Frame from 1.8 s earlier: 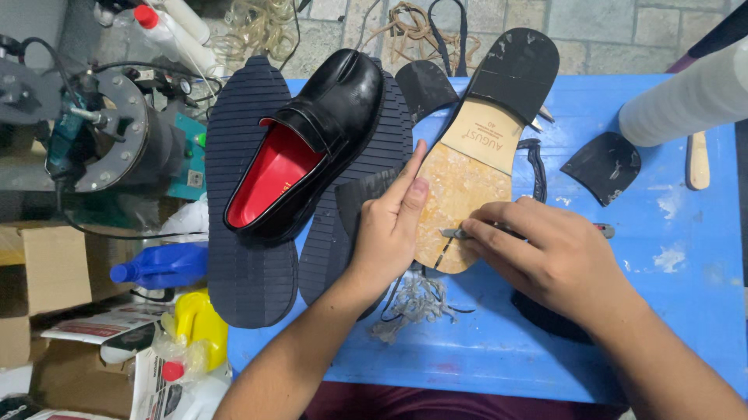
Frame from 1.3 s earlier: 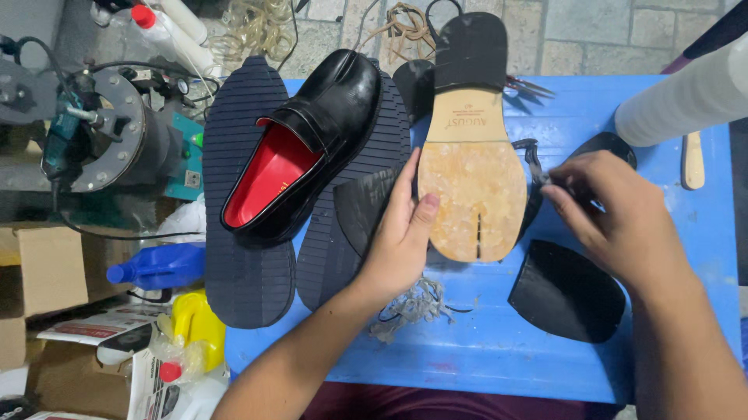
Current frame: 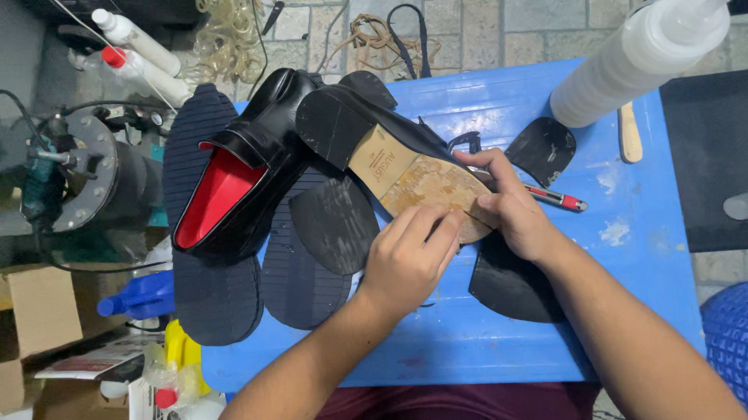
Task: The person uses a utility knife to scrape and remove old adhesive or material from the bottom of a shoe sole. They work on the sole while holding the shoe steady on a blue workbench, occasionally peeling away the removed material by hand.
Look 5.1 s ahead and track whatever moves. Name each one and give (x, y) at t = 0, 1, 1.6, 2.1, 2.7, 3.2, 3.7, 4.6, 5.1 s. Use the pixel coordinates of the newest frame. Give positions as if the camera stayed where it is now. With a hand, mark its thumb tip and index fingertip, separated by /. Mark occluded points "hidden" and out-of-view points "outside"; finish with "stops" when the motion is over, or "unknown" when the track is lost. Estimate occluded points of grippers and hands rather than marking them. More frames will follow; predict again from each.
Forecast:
black loafer with tan leather sole: (397, 163) (399, 162) (407, 150) (404, 151) (401, 152) (406, 150) (404, 150) (407, 145) (414, 136)
left hand: (455, 238)/(459, 213) (460, 240)/(452, 224) (458, 230)/(461, 207) (450, 218)/(460, 214) (457, 217)/(452, 215) (449, 217)/(451, 202) (468, 227)/(455, 211) (468, 232)/(464, 226) (473, 235)/(474, 216)
right hand: (485, 202)/(461, 161) (471, 236)/(465, 216) (487, 225)/(474, 202) (482, 222)/(480, 211) (458, 236)/(469, 213) (483, 232)/(475, 209) (483, 225)/(476, 208) (475, 232)/(471, 214) (489, 223)/(484, 212)

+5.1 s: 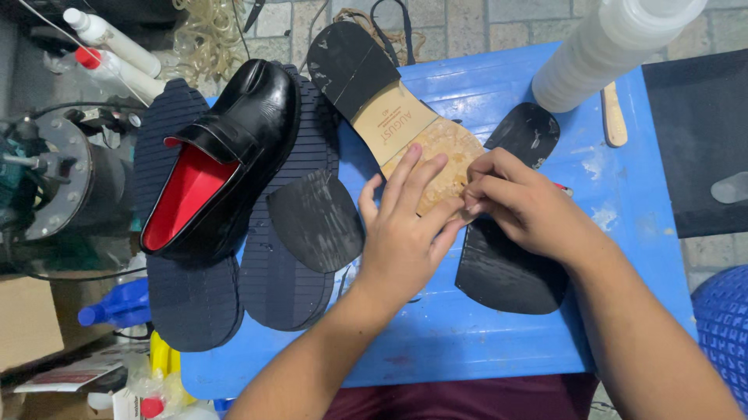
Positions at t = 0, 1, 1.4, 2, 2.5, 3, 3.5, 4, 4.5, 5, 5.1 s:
black loafer with tan leather sole: (397, 123) (411, 110) (406, 109) (409, 111) (402, 116) (409, 114) (405, 115) (401, 118) (401, 119) (367, 140) (360, 143)
left hand: (462, 224)/(462, 203) (456, 210)/(450, 190) (444, 213)/(435, 217) (432, 199)/(424, 195) (401, 189)/(393, 171) (407, 191)/(402, 178) (427, 228)/(420, 208) (438, 219)/(428, 211) (416, 203)/(407, 195) (417, 216)/(405, 206) (413, 214)/(397, 204)
right hand: (479, 210)/(473, 199) (461, 204)/(470, 202) (451, 218)/(441, 197) (454, 215)/(450, 203) (442, 237)/(435, 221) (448, 224)/(444, 210) (465, 216)/(468, 208) (452, 224)/(440, 207) (462, 219)/(459, 213) (446, 204)/(446, 166) (438, 208)/(440, 162)

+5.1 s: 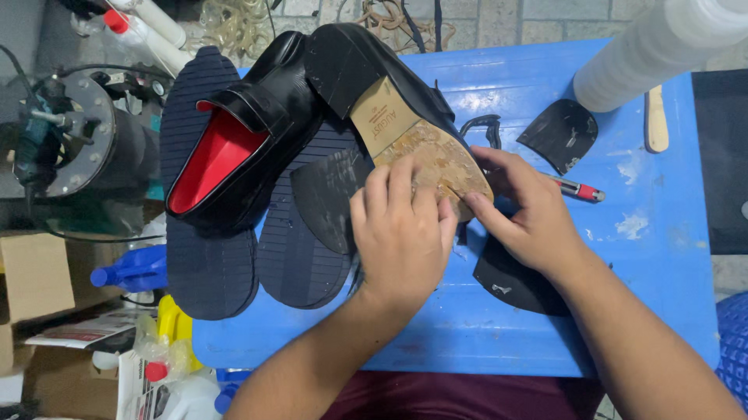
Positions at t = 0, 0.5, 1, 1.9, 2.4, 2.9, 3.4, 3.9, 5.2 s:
black loafer with tan leather sole: (395, 123) (397, 124) (405, 117) (427, 100) (440, 101) (436, 104) (415, 172) (399, 184) (379, 186)
red and silver utility knife: (559, 184) (559, 184) (559, 184) (559, 184) (559, 184) (559, 184) (559, 184) (559, 184) (528, 205)
left hand: (443, 200)/(428, 189) (438, 203)/(420, 195) (439, 198)/(432, 193) (439, 183)/(430, 180) (435, 185)/(431, 174) (395, 164)/(372, 113) (387, 161)/(312, 86) (371, 170)/(292, 103) (437, 254)/(401, 132)
right hand: (468, 198)/(475, 150) (465, 213)/(474, 164) (480, 205)/(484, 166) (482, 201)/(489, 176) (483, 205)/(489, 183) (498, 205)/(496, 176) (522, 215)/(492, 186) (489, 214)/(480, 164) (505, 218)/(500, 193)

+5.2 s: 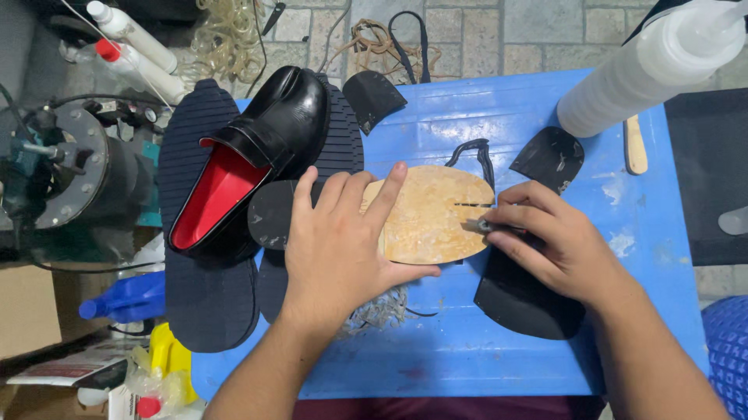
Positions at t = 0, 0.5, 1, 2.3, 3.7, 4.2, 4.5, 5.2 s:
red and silver utility knife: (520, 233) (523, 232) (522, 230) (550, 213) (576, 212) stops
left hand: (435, 280)/(397, 164) (439, 282)/(401, 169) (440, 282)/(404, 169) (438, 280)/(401, 170) (441, 283)/(417, 171) (462, 249)/(459, 201) (464, 224)/(460, 212) (467, 219)/(456, 213)
right hand: (496, 241)/(491, 218) (490, 242)/(486, 218) (487, 244)/(462, 212) (526, 215)/(510, 191) (470, 226)/(477, 214) (478, 224)/(484, 217) (478, 222)/(485, 218) (466, 230)/(465, 215)

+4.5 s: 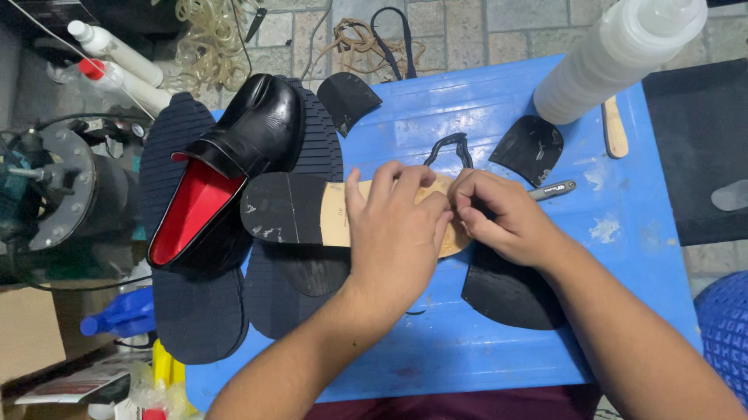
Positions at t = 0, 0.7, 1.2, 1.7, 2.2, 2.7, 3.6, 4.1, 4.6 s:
left hand: (446, 218)/(441, 207) (448, 212)/(437, 208) (458, 216)/(442, 210) (428, 209)/(430, 199) (439, 222)/(441, 209) (429, 192)/(429, 188) (421, 201)/(419, 192) stops
right hand: (461, 215)/(469, 211) (450, 224)/(449, 210) (448, 228)/(445, 211) (457, 216)/(457, 211) (467, 202)/(470, 201) (455, 226)/(456, 214) (445, 227)/(445, 212) (451, 213)/(458, 202) (447, 232)/(446, 214)

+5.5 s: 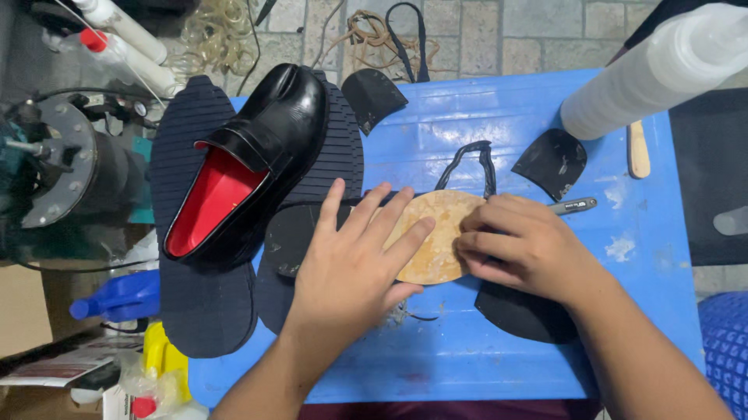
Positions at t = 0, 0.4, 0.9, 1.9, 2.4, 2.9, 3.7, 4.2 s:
black loafer with tan leather sole: (383, 237) (387, 232) (384, 221) (385, 223) (386, 225) (384, 229) (397, 223) (397, 225)
red and silver utility knife: (562, 208) (542, 215) (563, 183) (517, 228) (517, 229) (517, 239) (569, 221) (569, 221)
left hand: (417, 295)/(430, 218) (389, 282)/(368, 196) (392, 270)/(370, 187) (396, 273)/(373, 190) (396, 274)/(373, 191) (393, 279)/(374, 197) (407, 273)/(383, 192) (408, 274)/(384, 192)
right hand: (467, 261)/(463, 244) (525, 232)/(528, 206) (555, 200)/(556, 171) (488, 237)/(484, 216) (488, 238)/(486, 219) (488, 251)/(484, 232) (471, 248)/(476, 230) (467, 244)/(471, 228)

